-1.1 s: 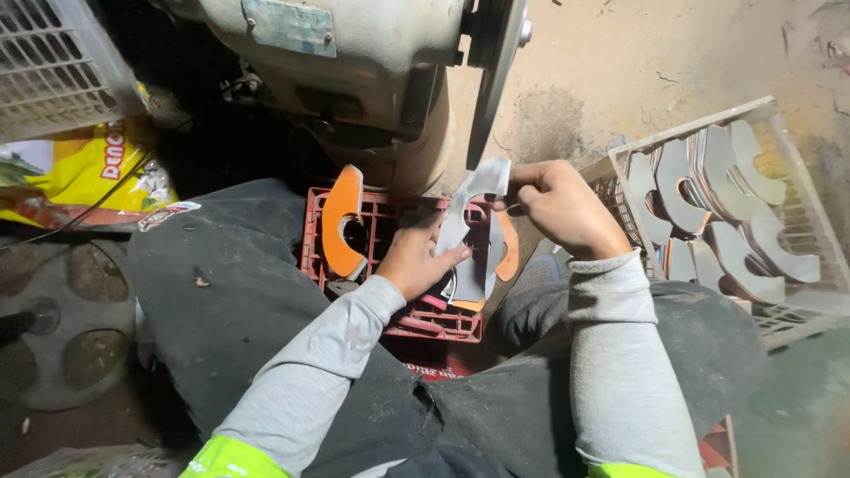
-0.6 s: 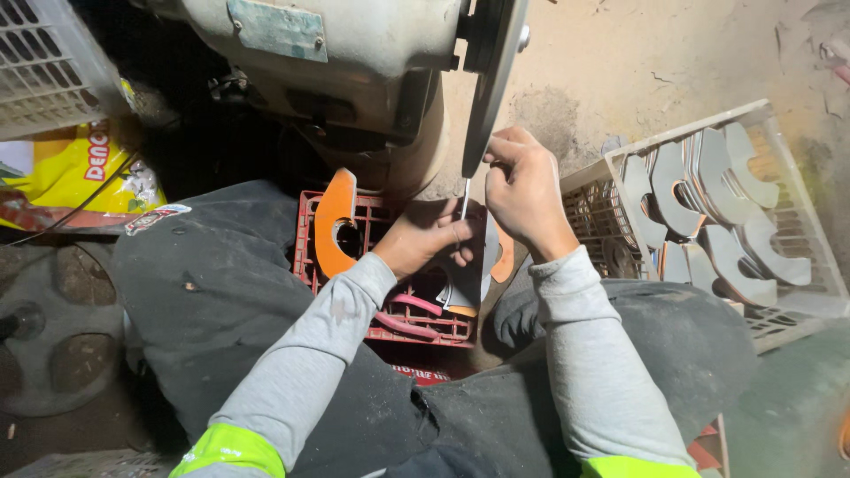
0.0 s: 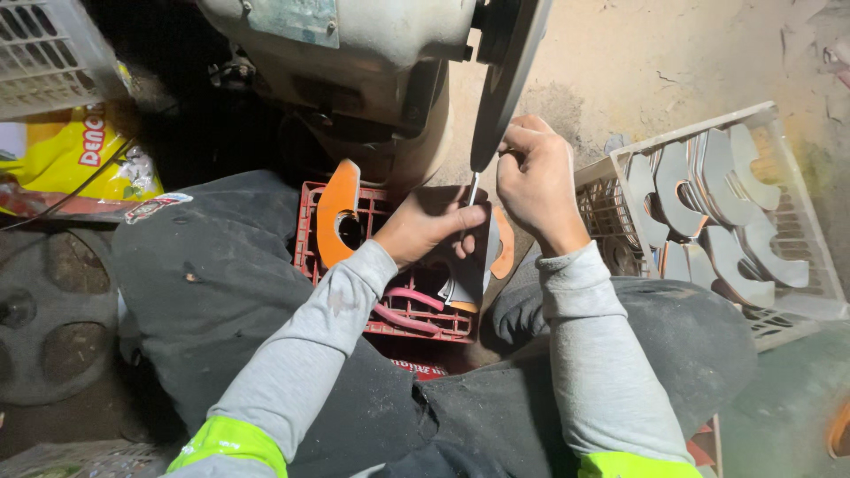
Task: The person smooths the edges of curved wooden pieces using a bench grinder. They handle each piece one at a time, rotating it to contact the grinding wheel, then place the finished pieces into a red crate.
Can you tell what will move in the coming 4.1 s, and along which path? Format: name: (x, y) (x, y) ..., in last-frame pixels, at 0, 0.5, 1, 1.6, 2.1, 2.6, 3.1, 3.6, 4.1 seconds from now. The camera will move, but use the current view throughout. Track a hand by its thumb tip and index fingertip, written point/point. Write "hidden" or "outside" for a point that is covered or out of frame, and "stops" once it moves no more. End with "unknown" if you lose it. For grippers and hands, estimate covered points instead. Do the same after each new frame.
grey curved C-shaped wooden piece: (473, 190) (474, 198) (471, 195) (476, 201) (466, 191) (516, 206) (490, 176) (471, 189) (485, 185)
left hand: (478, 215)/(482, 208) (475, 250)/(464, 211) (475, 226)/(477, 215) (476, 258)/(465, 223) (469, 248)/(469, 221) (468, 233)/(444, 197) (485, 224)/(488, 193) (471, 228)/(477, 215) (466, 257)/(470, 219)
right hand: (516, 153)/(497, 140) (530, 184)/(501, 180) (516, 169)/(494, 157) (542, 183)/(514, 173) (519, 176)/(492, 170) (527, 211)/(531, 209) (513, 171)/(502, 143) (500, 180)/(479, 141) (517, 188)/(495, 157)

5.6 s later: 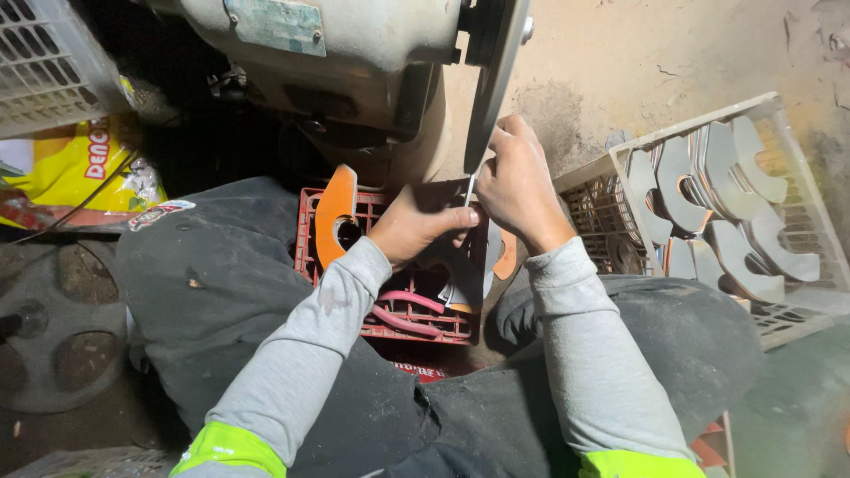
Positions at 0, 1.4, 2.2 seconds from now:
grey curved C-shaped wooden piece: (470, 189) (469, 224) (466, 227)
left hand: (474, 216)/(472, 201) (463, 290)/(448, 254) (431, 228)/(438, 230)
right hand: (479, 155)/(468, 134) (497, 241)/(485, 213) (500, 224)/(490, 223)

